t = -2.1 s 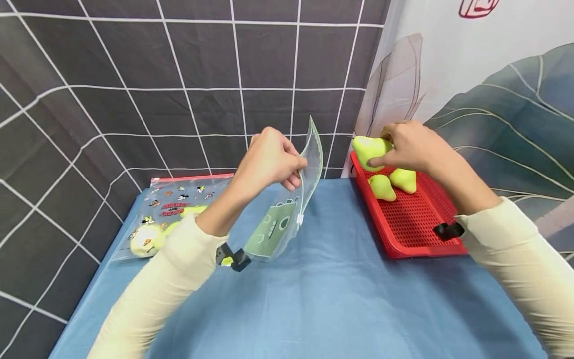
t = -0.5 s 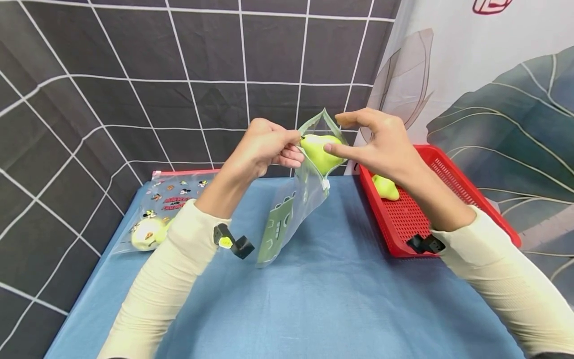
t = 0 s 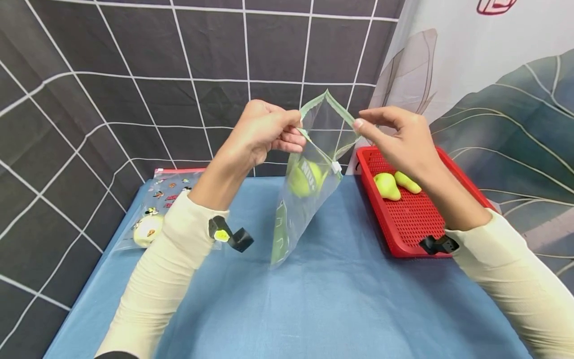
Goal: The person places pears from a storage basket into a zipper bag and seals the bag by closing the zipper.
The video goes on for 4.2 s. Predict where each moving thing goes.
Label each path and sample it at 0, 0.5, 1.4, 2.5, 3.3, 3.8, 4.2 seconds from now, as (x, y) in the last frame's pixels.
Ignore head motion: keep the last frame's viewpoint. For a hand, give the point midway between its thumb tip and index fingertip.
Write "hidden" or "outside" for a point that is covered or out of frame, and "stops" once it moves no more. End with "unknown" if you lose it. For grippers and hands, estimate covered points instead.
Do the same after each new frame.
green pear: (305, 177) (301, 214) stops
green pear: (387, 186) (387, 186) (387, 186) (387, 187) (388, 158) (383, 124) (374, 97)
right hand: (363, 118) (379, 126) (394, 175) (385, 189) (396, 164) (389, 123) (379, 95)

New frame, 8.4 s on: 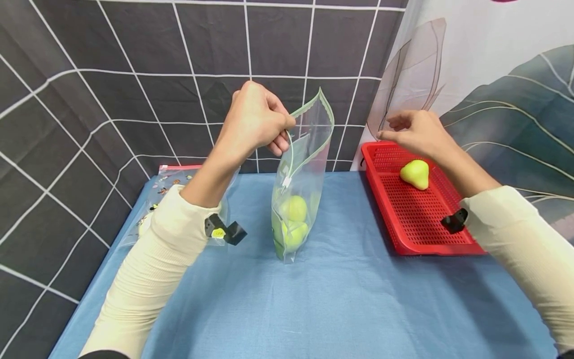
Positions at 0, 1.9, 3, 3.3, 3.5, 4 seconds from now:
green pear: (415, 174) hidden (404, 133) (396, 120) (389, 115) (376, 90)

